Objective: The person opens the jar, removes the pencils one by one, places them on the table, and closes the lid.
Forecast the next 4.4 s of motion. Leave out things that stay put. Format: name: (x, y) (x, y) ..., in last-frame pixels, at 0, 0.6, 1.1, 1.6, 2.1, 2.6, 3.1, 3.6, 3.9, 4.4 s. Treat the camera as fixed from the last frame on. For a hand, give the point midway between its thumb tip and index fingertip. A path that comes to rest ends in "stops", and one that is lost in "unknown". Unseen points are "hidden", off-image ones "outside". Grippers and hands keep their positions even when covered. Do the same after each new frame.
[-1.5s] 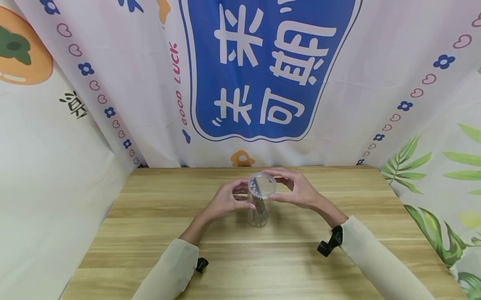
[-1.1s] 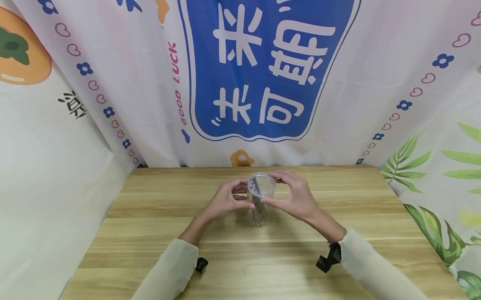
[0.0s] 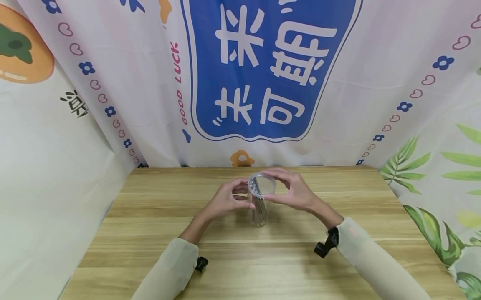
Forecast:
clear round plastic lid: (262, 185) (262, 185) (262, 185) (262, 185) (262, 185) (262, 184) (262, 182) (272, 181) (280, 182) (295, 189)
right hand: (256, 185) (257, 185) (262, 187) (258, 188) (257, 186) (258, 185) (259, 184) (269, 184) (278, 185) (293, 192)

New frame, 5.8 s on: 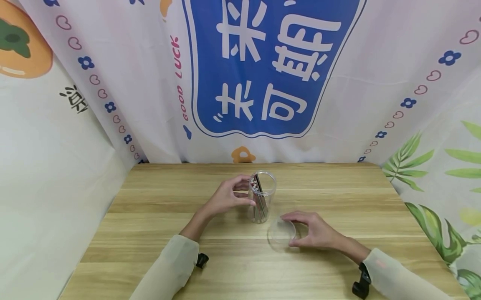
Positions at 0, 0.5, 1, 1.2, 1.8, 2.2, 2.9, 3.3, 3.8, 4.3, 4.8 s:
right hand: (279, 231) (275, 233) (273, 235) (274, 233) (283, 199) (278, 189) (261, 179) (255, 181) (251, 182) stops

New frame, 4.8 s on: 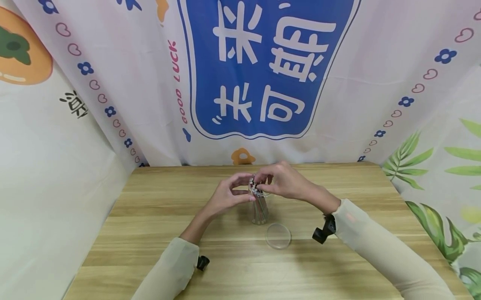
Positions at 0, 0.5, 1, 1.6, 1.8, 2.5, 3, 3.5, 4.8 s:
dark striped pencil: hidden (259, 198) (261, 195) (263, 187) (264, 184) (272, 170) (284, 154) (297, 154) (315, 190)
right hand: (249, 185) (250, 184) (252, 178) (262, 166) (265, 162) (279, 144) (296, 127) (306, 120) (307, 156)

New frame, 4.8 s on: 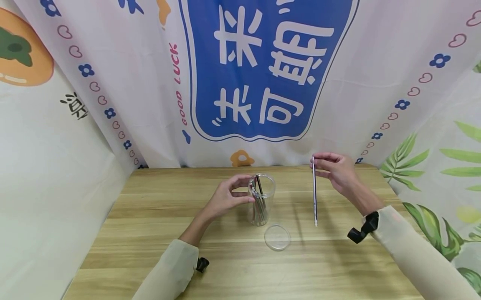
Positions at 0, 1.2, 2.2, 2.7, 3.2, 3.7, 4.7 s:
dark striped pencil: (314, 191) (310, 218) (306, 226) stops
right hand: (306, 158) (298, 188) (291, 198) (289, 200) (289, 201) (289, 200) (286, 182)

